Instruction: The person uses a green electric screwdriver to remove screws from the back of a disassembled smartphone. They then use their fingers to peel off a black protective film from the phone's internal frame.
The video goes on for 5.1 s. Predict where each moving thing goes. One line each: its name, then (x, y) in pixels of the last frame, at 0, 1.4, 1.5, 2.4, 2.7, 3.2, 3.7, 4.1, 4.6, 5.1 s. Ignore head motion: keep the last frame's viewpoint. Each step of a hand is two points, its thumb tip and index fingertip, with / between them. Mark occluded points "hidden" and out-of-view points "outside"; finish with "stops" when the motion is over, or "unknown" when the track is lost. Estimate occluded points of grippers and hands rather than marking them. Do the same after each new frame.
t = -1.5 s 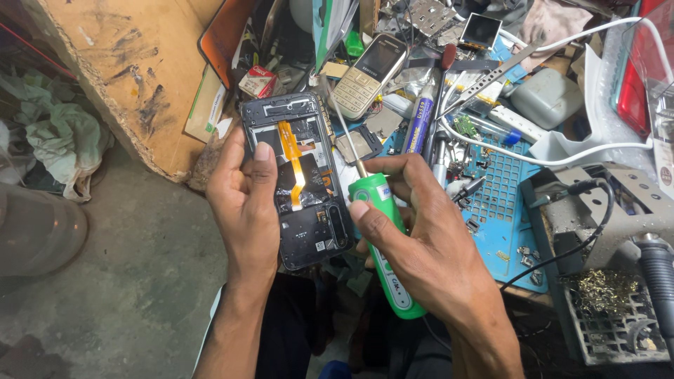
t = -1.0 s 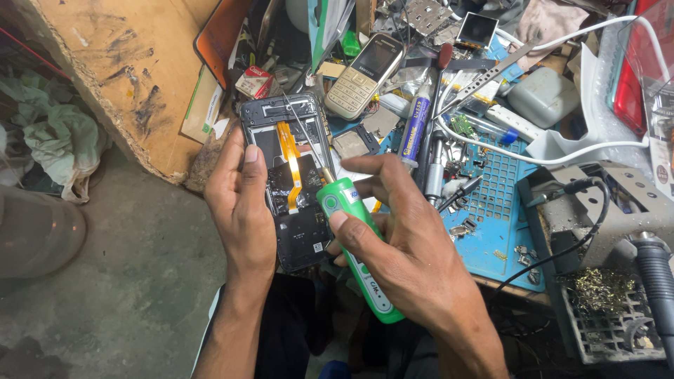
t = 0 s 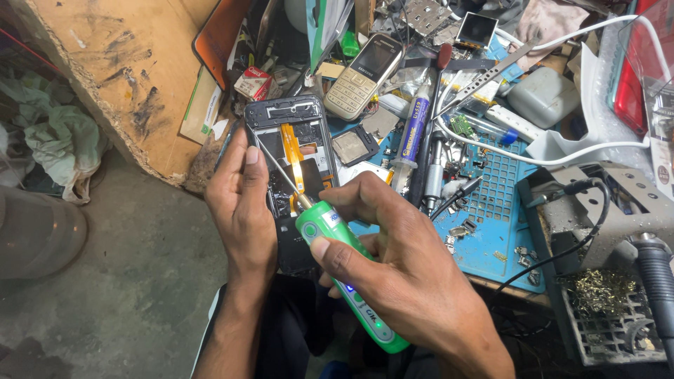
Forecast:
disassembled black smartphone frame: (295, 183) (297, 183) (299, 181) (302, 196) (305, 205) (315, 213) (374, 191) (383, 183) (390, 180) (389, 179)
green electric screwdriver: (347, 270) (356, 263) (363, 261) (384, 270) (413, 250) (371, 227) (442, 228) (445, 227) stops
left hand: (252, 148)/(262, 114) (257, 152)/(239, 119) (250, 146)/(239, 125) (239, 148)/(256, 168) (234, 146)/(253, 166) (262, 146)/(270, 161) (219, 135)/(249, 166) (256, 141)/(247, 137) (267, 141)/(262, 136) (283, 139)/(253, 125)
right hand: (317, 246)/(322, 211) (323, 247)/(333, 200) (331, 246)/(345, 200) (357, 269)/(352, 219) (365, 228)/(368, 179) (333, 217)/(371, 178) (402, 196)/(448, 157) (407, 190)/(455, 154) (415, 188)/(463, 152) (414, 188)/(463, 148)

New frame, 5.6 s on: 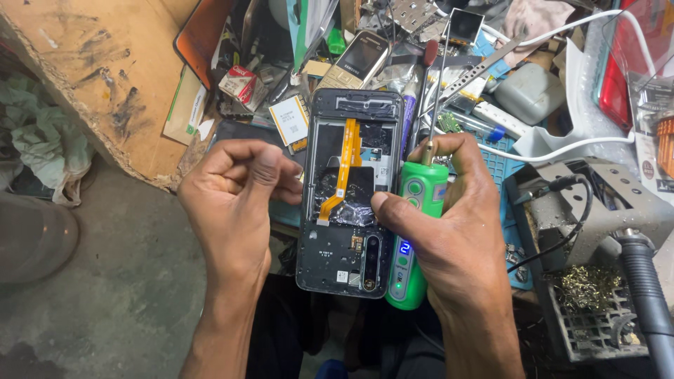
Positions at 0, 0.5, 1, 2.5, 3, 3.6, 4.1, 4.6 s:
disassembled black smartphone frame: (350, 193) (354, 190) (357, 189) (317, 109) (242, 128) (230, 127) (222, 130) (222, 130)
green electric screwdriver: (415, 228) (418, 227) (421, 227) (419, 223) (401, 230) (400, 255) (407, 270) (404, 271)
left hand: (275, 146)/(278, 151) (208, 138)/(258, 171) (300, 154)/(256, 103) (321, 210)/(288, 97) (254, 155)/(243, 130) (252, 155)/(213, 126) (245, 149)/(211, 125) (244, 148)/(215, 126)
right hand: (376, 199)/(416, 155) (379, 194)/(419, 153) (383, 194)/(423, 153) (387, 186)/(416, 150) (375, 182)/(382, 156) (364, 215)/(370, 189) (367, 237)/(381, 204) (359, 235)/(375, 209)

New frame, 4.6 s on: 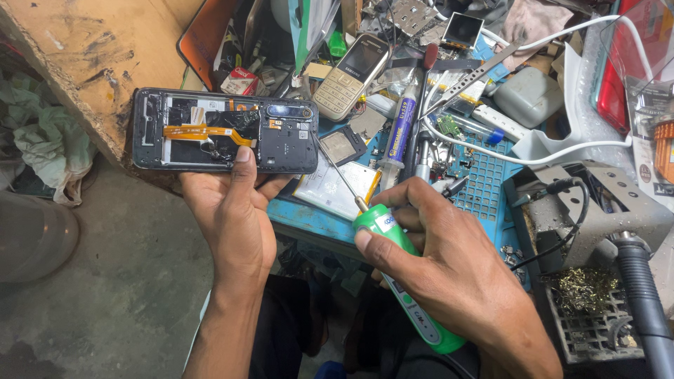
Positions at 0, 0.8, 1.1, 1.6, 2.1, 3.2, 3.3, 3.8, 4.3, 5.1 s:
disassembled black smartphone frame: (225, 131) (223, 128) (221, 130) (216, 137) (211, 137) (208, 137) stops
green electric screwdriver: (404, 272) (390, 254) (386, 275) (334, 294) (323, 301) (329, 311) (331, 311) (333, 312) (335, 313) (332, 318)
left hand: (247, 148)/(218, 127) (250, 150)/(232, 125) (247, 150)/(243, 131) (247, 156)/(228, 130) (243, 149)/(217, 126) (240, 152)/(208, 125) (242, 150)/(213, 125) (241, 152)/(203, 126) (240, 149)/(209, 124) (241, 153)/(214, 127)
right hand: (360, 236)/(376, 210) (361, 215)/(373, 193) (358, 234)/(371, 210) (315, 247)/(326, 227) (308, 261)/(327, 239) (313, 267)/(336, 249) (314, 267)/(339, 248) (315, 268)/(337, 252) (317, 268)/(334, 255) (314, 275)/(334, 255)

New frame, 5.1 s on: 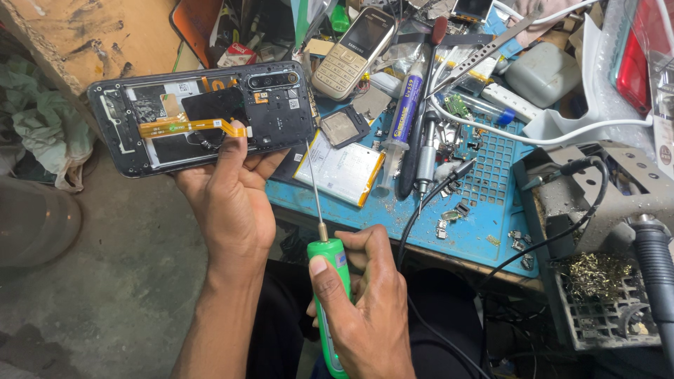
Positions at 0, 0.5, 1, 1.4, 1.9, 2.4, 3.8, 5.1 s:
disassembled black smartphone frame: (201, 118) (200, 118) (206, 119) (214, 118) (219, 118) (226, 118) (240, 121) (308, 146)
green electric screwdriver: (334, 302) (338, 302) (342, 301) (345, 298) (348, 301) (350, 298) (359, 293) (358, 279)
left hand: (239, 132)/(212, 105) (241, 133)/(208, 105) (246, 133)/(214, 105) (254, 135)/(231, 106) (257, 138)/(236, 108) (259, 138)/(253, 118) (267, 145)/(253, 123) (300, 147)/(221, 97)
right hand: (315, 258)/(336, 239) (319, 254)/(338, 239) (324, 252)/(340, 239) (329, 249)/(344, 236) (331, 249)/(348, 239) (332, 244)/(349, 234) (348, 239)/(363, 229) (360, 236)/(354, 197)

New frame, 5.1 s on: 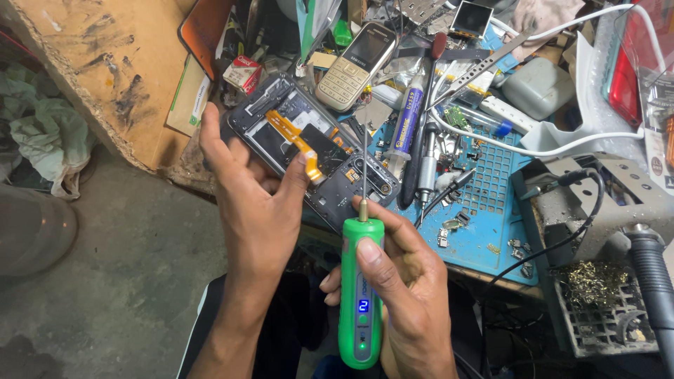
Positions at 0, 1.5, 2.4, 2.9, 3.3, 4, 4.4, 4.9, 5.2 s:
disassembled black smartphone frame: (312, 155) (326, 156) (326, 156) (326, 156) (326, 156) (311, 150) (322, 174) (341, 136) (397, 164)
green electric screwdriver: (361, 286) (349, 291) (339, 306) (342, 303) (376, 290) (375, 292) (397, 280) stops
left hand: (304, 156)/(226, 106) (281, 143)/(236, 123) (211, 138)/(170, 138) (245, 139)/(163, 108) (262, 148)/(232, 109) (266, 141)/(215, 89) (269, 194)/(263, 94) (255, 138)/(280, 111) (313, 173)/(339, 144)
right hand: (364, 243)/(356, 205) (316, 272)/(326, 228) (309, 288)/(312, 250) (323, 276)/(324, 239) (361, 257)/(390, 217) (361, 253)/(377, 217) (415, 249)/(423, 210) (416, 251)/(417, 205) (411, 250)/(409, 204)

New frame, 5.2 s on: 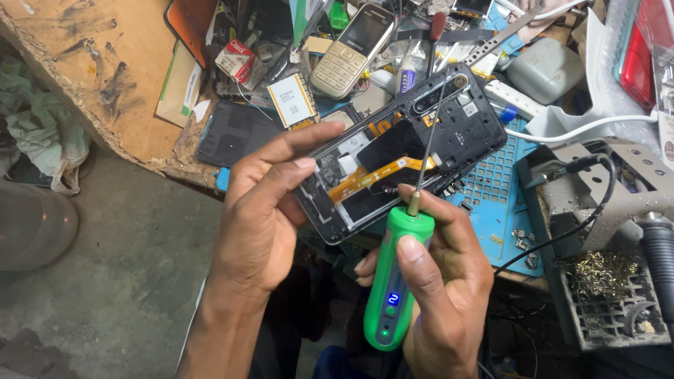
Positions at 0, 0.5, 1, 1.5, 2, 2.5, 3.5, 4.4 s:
disassembled black smartphone frame: (395, 153) (354, 167) (223, 119) (199, 115) (199, 113) (189, 114) (185, 112) (191, 116)
green electric screwdriver: (396, 273) (392, 276) (354, 292) (337, 303) (335, 296) (331, 304) (338, 314) (341, 304)
left hand: (306, 164)/(333, 133) (299, 147)/(350, 162) (158, 125)/(235, 73) (144, 129)/(212, 77) (142, 125)/(214, 75) (134, 127)/(206, 77) (131, 129)/(202, 77) (138, 127)/(215, 79)
right hand: (409, 242)/(408, 195) (388, 246)/(399, 193) (340, 262)/(357, 202) (307, 280)/(329, 232) (304, 285)/(323, 250) (300, 294)/(314, 261) (305, 319)/(312, 279) (314, 287)/(324, 252)

